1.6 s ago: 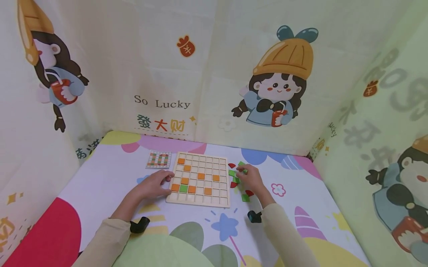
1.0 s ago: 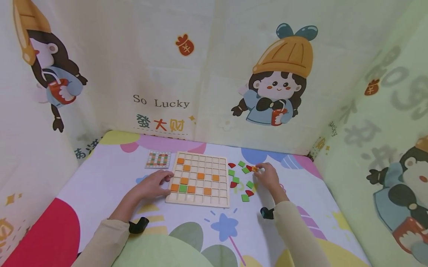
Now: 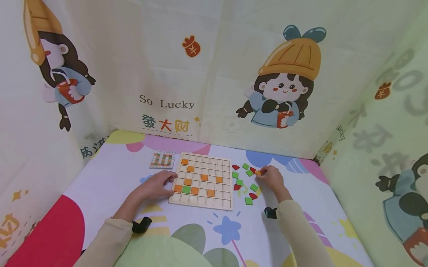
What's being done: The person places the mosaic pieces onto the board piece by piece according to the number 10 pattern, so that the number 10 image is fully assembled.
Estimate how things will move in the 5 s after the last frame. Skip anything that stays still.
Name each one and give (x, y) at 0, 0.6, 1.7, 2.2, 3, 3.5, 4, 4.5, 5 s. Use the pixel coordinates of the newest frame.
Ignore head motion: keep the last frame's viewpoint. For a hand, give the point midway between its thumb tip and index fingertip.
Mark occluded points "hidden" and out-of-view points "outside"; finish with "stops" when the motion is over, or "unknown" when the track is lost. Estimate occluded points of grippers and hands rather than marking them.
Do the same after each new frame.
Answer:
orange square mosaic tile: (258, 173) (254, 168) (227, 166) (217, 167) (213, 167) stops
right hand: (259, 176) (254, 172) (227, 168) (217, 169) (213, 167) (224, 166) (237, 166) (235, 169) (235, 170)

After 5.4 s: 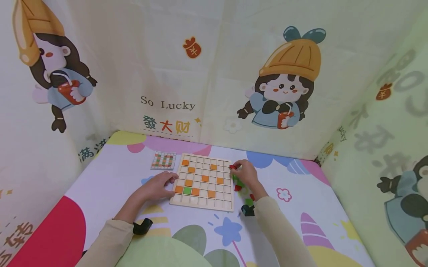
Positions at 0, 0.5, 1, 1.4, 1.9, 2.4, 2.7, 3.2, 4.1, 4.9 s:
red quarter-circle mosaic tile: (233, 168) (226, 168) (220, 168) stops
right hand: (232, 170) (225, 171) (220, 169) (219, 169) (223, 168) (231, 175) (234, 179) (236, 186) (236, 190) (235, 192)

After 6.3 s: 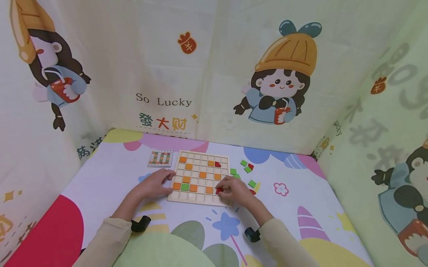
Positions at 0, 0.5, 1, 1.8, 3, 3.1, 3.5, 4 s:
red quarter-circle mosaic tile: (253, 192) (253, 192) (253, 192) hidden (252, 191) (252, 191) (250, 190) (242, 187)
right hand: (216, 193) (218, 192) (216, 191) (233, 192) (251, 194) (251, 194) (250, 193) (241, 190)

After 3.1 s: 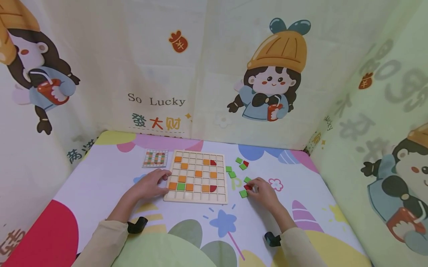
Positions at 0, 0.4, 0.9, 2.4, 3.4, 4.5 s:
red quarter-circle mosaic tile: (247, 188) (246, 187) (237, 184) (214, 169) (205, 163) (200, 162)
right hand: (247, 191) (246, 190) (237, 187) (213, 172) (203, 165) (198, 162)

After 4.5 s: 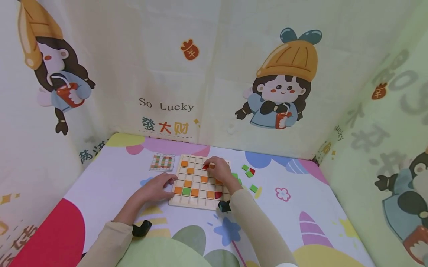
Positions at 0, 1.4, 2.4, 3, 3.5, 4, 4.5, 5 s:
right hand: (204, 167) (222, 168) (247, 172) (253, 172) (251, 173) (251, 175) (250, 177) (248, 179)

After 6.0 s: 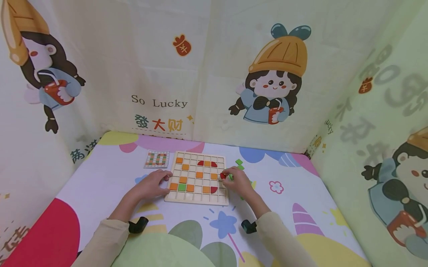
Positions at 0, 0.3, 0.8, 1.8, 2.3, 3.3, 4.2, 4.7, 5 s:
red quarter-circle mosaic tile: (223, 176) (217, 178) (210, 181) (198, 187) stops
right hand: (222, 178) (215, 180) (207, 184) (195, 189) (196, 191) (205, 185) (229, 178) (233, 179) (232, 180)

